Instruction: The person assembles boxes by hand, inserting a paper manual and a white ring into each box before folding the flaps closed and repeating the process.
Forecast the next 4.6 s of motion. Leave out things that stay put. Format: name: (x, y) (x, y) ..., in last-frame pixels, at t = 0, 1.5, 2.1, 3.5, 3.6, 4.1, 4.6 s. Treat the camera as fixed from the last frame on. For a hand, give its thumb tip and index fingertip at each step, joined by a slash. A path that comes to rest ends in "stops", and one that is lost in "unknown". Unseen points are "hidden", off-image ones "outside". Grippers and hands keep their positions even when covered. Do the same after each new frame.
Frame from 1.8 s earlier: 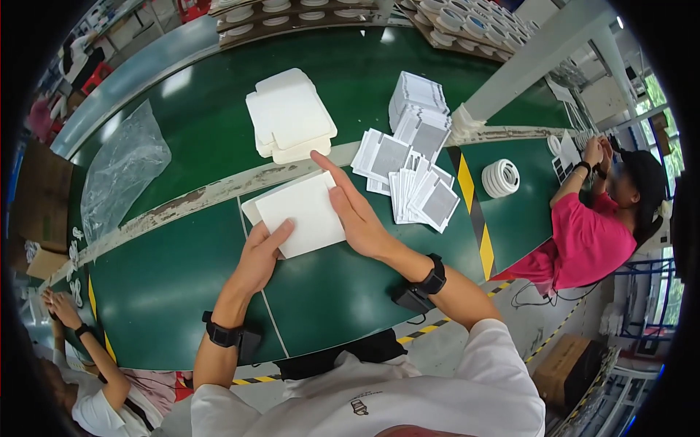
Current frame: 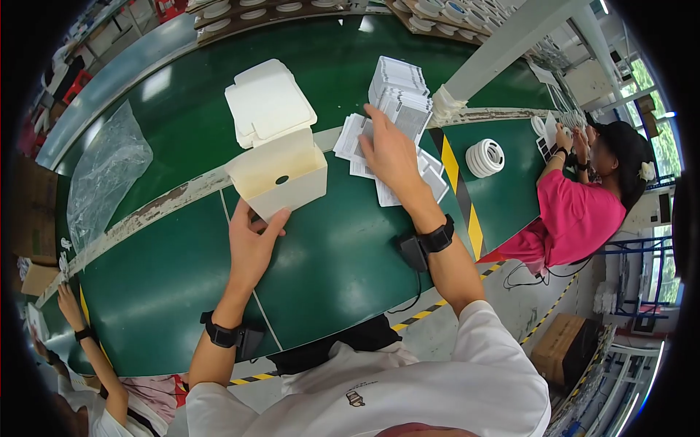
white cardboard box: (280, 178) (294, 194) (300, 196) (296, 172) (281, 154) (293, 182) (284, 183)
printed paper manual: hidden (331, 194) (314, 208) hidden hidden hidden hidden
white plastic ring: (488, 156) (488, 156) (488, 156) (489, 154) (497, 152) (412, 194) (300, 207)
left hand: (285, 211)/(267, 186) (270, 215)/(262, 186) (271, 217)/(264, 186) (276, 209)/(265, 186) (280, 204)/(269, 182) (256, 202)/(246, 178) (261, 211)/(253, 183)
right hand: (358, 136)/(360, 111) (368, 195)/(360, 194) (345, 204)/(331, 201) (487, 163)/(495, 153) (491, 159)/(499, 151) (418, 188)/(418, 165) (329, 198)/(315, 186)

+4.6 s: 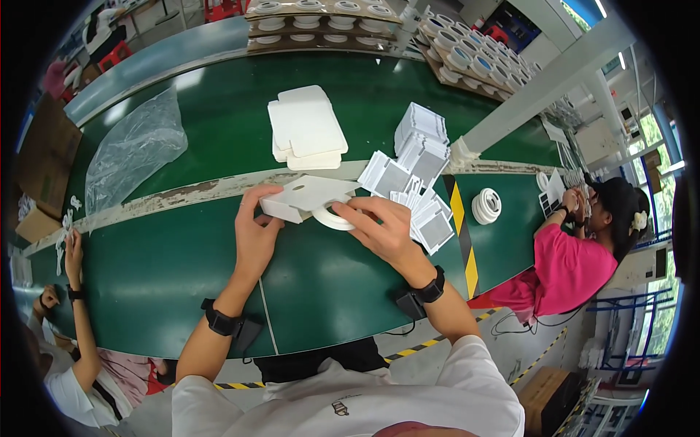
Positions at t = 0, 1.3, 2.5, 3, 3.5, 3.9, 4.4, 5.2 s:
white cardboard box: (306, 198) (100, 261) (100, 261) hidden hidden hidden hidden hidden
white cardboard box: (307, 122) (307, 122) (308, 131) (307, 224) (312, 231) (309, 218) (313, 232) (310, 246)
left hand: (282, 218)/(282, 191) (168, 265)/(145, 246) (264, 187)/(276, 160) (286, 228)/(322, 209) (294, 241)/(309, 223) (292, 220)/(292, 198) (288, 215)/(287, 196) (287, 216)/(293, 219)
right hand: (350, 218)/(342, 204) (326, 226)/(320, 226) (340, 168)/(336, 159) (322, 226)/(320, 192) (330, 224)/(334, 193) (332, 211)/(339, 178) (331, 210)/(330, 196) (329, 208)/(325, 192)

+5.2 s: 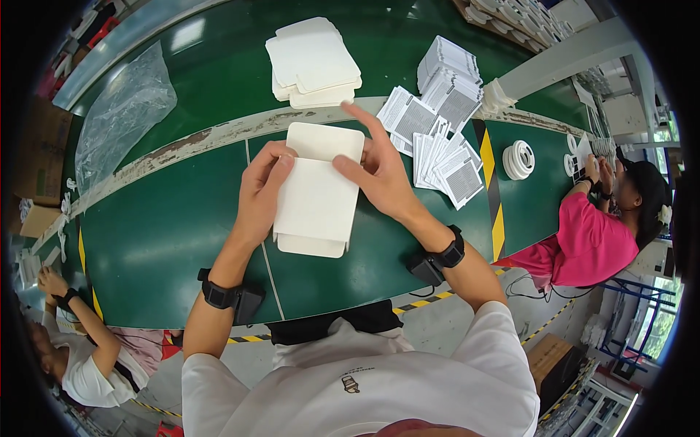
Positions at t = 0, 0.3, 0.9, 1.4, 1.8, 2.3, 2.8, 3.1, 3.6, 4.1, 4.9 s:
white cardboard box: (317, 197) (325, 161) (314, 148) (308, 171) (310, 170) (313, 170) (311, 171) (313, 170) (312, 171) (329, 133) (322, 161)
left hand: (290, 163)/(297, 166) (268, 146)/(274, 150) (287, 153)/(293, 141) (298, 160)/(307, 148) (293, 159)/(302, 147) (300, 164)/(304, 150) (302, 165)/(307, 150) (303, 166)/(307, 150) (301, 168)/(304, 149) (292, 168)/(255, 137) (307, 173)/(299, 150)
right hand: (339, 152)/(335, 133) (350, 141)/(355, 111) (352, 146)/(356, 113) (348, 167)/(334, 111) (349, 168)/(337, 108) (350, 157)/(338, 107) unknown

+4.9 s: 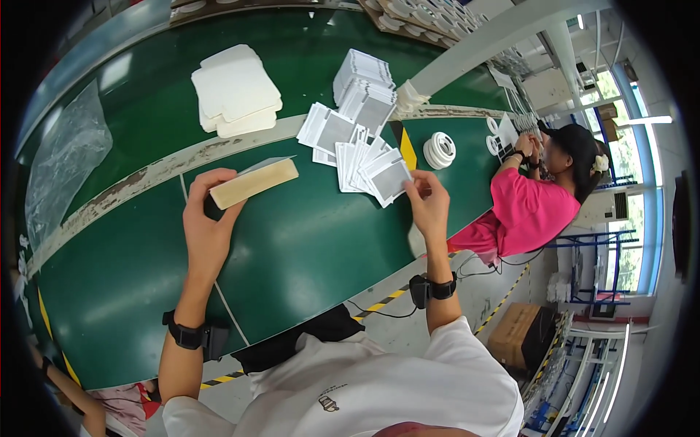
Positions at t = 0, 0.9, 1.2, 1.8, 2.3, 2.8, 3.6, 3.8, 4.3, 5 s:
white cardboard box: (254, 182) (270, 184) (274, 189) (277, 196) (281, 199) (281, 208) (73, 273) (53, 304) stops
white cardboard box: (235, 84) (235, 84) (235, 84) (235, 84) (235, 84) (235, 84) (235, 84) (235, 84) (238, 88) (216, 138)
printed paper manual: (389, 178) (282, 223) (278, 207) hidden hidden hidden hidden hidden hidden hidden
white plastic ring: (442, 149) (442, 149) (442, 149) (439, 145) (344, 253) (299, 204) hidden hidden hidden hidden
left hand: (241, 197)/(230, 176) (247, 209)/(243, 185) (253, 210)/(248, 185) (254, 213)/(252, 189) (251, 217)/(255, 188) (264, 227)/(265, 198) (94, 306)/(71, 293) (140, 293)/(106, 270) (276, 180)/(264, 150) (200, 153)/(221, 124)
right hand: (406, 184)/(416, 172) (327, 230)/(314, 227) (329, 212)/(315, 202) (442, 157)/(447, 150) (352, 266)/(358, 236) (308, 213)/(313, 200) (345, 218)/(348, 219) (330, 230)/(333, 229) (265, 94)/(273, 80) (280, 146)/(271, 138)

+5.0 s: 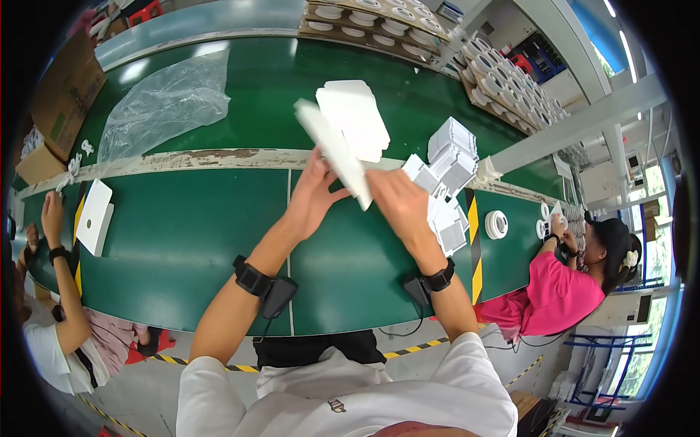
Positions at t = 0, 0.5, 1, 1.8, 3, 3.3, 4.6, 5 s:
white cardboard box: (335, 153) (355, 204) (358, 213) (353, 208) (358, 193) (358, 200) (353, 198) (348, 197)
left hand: (321, 159)/(337, 142) (343, 197)/(366, 184) (345, 210)/(358, 198) (331, 185)/(331, 162) (343, 185)/(345, 176) (347, 191)/(349, 184) stops
right hand: (380, 180)/(377, 170) (367, 208)/(373, 178) (373, 203)/(384, 178) (373, 189)/(376, 179) (390, 200)/(395, 154) (393, 203)/(391, 153) (392, 190)/(382, 157) (376, 201)/(383, 156)

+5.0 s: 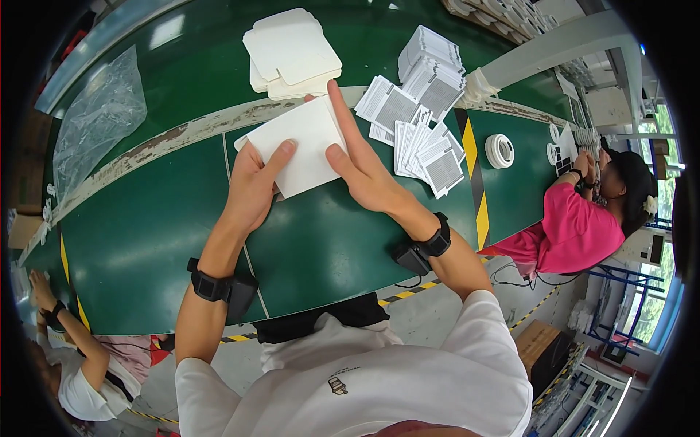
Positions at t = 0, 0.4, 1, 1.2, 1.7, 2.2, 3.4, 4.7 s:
white cardboard box: (295, 147) (304, 139) (343, 162) (338, 162) (344, 165) (352, 169) (350, 177) (356, 177)
printed paper manual: (442, 170) (442, 170) (449, 172) (444, 168) (369, 213) (365, 186) hidden hidden
left hand: (291, 140)/(295, 128) (282, 140)/(276, 119) (328, 172)/(322, 142) (325, 176)/(320, 147) (319, 182)/(323, 152) (325, 183)/(328, 152) (323, 188)/(331, 159) (324, 190)/(334, 160)
right hand: (325, 147)/(330, 86) (342, 130)/(346, 84) (448, 170)/(468, 153) (453, 175)/(471, 160) (412, 232)/(405, 225) (423, 199)/(422, 189) (360, 214)/(361, 201) (359, 213)/(363, 197)

